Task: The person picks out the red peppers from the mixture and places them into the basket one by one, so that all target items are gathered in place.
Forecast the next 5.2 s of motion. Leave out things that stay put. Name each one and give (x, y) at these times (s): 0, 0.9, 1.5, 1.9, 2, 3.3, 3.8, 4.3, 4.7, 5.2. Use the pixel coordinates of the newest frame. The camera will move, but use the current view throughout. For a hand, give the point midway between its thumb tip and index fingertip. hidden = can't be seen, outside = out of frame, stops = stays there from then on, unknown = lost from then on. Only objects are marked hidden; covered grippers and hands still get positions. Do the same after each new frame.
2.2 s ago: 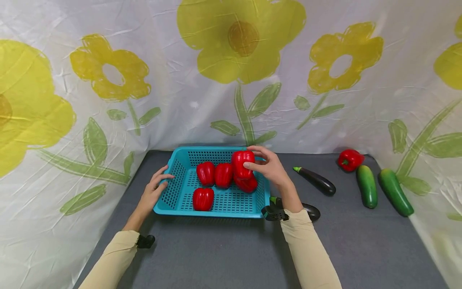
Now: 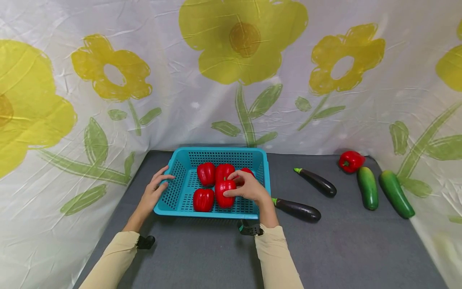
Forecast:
red bell pepper: (225, 193) (225, 197) (230, 199) (230, 201) (231, 201) (227, 199) (225, 199) (225, 200) (221, 200) (218, 200)
right hand: (221, 185) (221, 189) (223, 186) (227, 184) (227, 185) (222, 192) (220, 193) (220, 193) (217, 194) (214, 194)

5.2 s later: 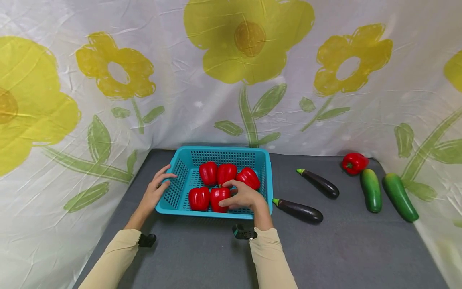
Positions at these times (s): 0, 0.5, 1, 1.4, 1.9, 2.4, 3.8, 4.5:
right hand: (216, 193) (213, 193) (221, 186) (234, 178) (254, 172) (284, 175) (349, 160) (346, 158)

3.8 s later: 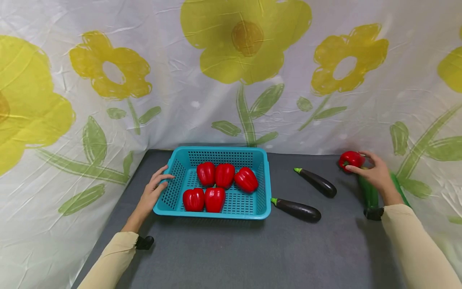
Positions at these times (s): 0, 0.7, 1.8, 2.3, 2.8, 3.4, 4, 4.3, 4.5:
red bell pepper: (352, 162) (351, 162) (352, 154) (349, 153) (342, 156) (330, 160) (318, 162) (316, 159) (313, 159)
right hand: (346, 159) (342, 157) (345, 151) (343, 150) (337, 154) (327, 157) (316, 161) (310, 161) (308, 161)

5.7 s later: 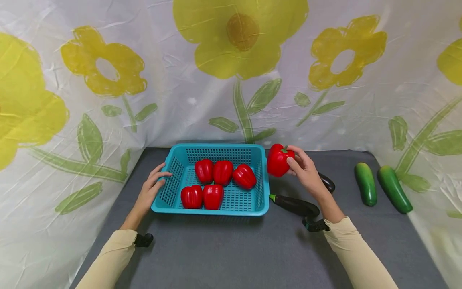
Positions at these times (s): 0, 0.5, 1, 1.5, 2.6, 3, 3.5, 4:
red bell pepper: (279, 161) (270, 166) (259, 167) (250, 177) (241, 187) (239, 188) (238, 190) (238, 192)
right hand: (280, 154) (268, 163) (258, 162) (249, 171) (239, 181) (238, 182) stops

